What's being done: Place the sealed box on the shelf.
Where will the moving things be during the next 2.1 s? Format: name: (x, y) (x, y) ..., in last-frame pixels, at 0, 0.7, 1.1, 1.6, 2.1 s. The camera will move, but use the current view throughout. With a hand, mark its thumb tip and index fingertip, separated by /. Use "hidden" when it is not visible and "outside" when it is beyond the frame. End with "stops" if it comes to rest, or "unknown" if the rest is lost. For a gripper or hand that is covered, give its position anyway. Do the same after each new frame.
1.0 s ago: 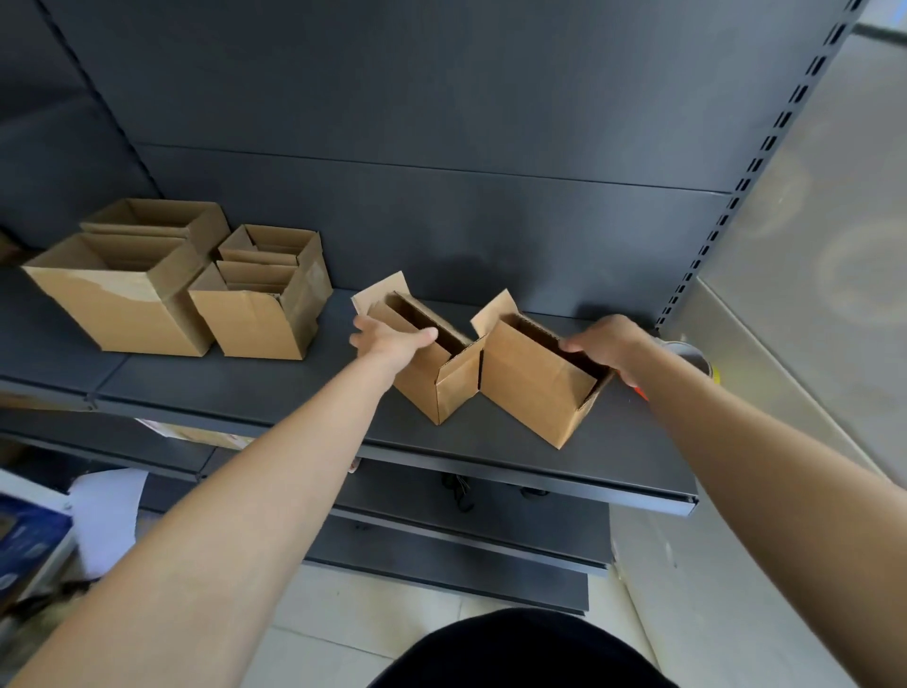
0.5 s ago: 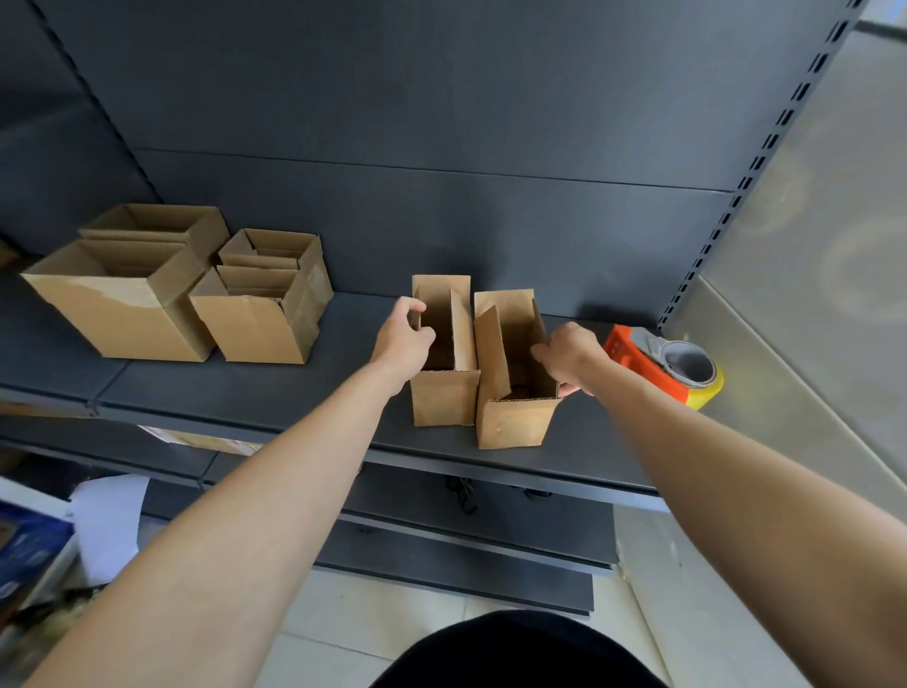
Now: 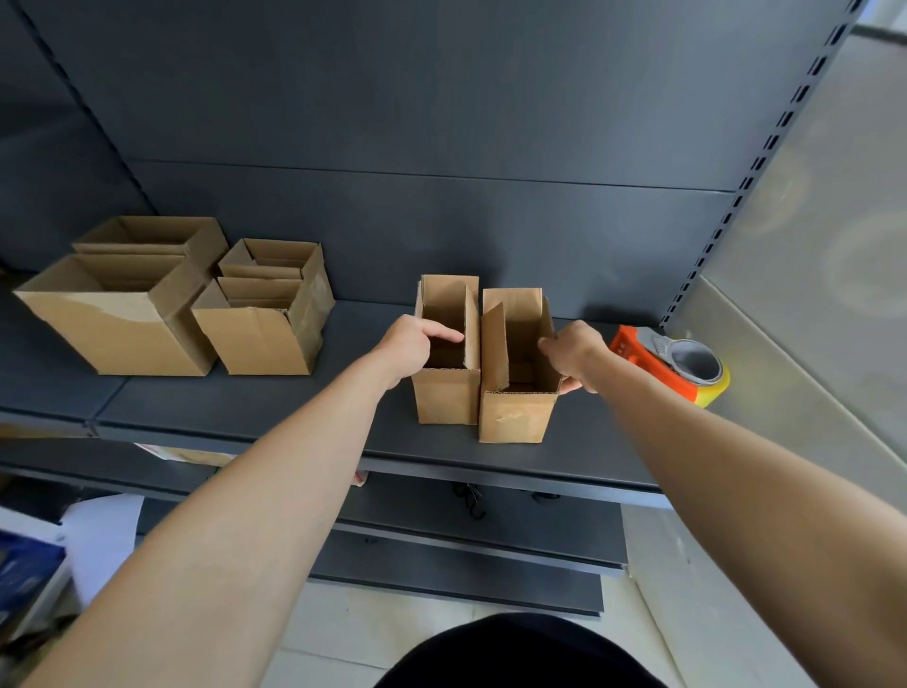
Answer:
narrow open cardboard box: (449, 357) (445, 357) (430, 344) (367, 322) (319, 303)
narrow open cardboard box: (517, 372) (516, 371) (492, 351) (426, 327) (376, 308)
left hand: (409, 339)/(461, 334) (478, 337)/(453, 358) (444, 336)/(448, 323) (372, 315)/(380, 301) (316, 295)/(331, 280)
right hand: (546, 341)/(545, 357) (543, 357)/(545, 362) (513, 338)/(516, 344) (444, 316)/(450, 319) (394, 298)/(403, 304)

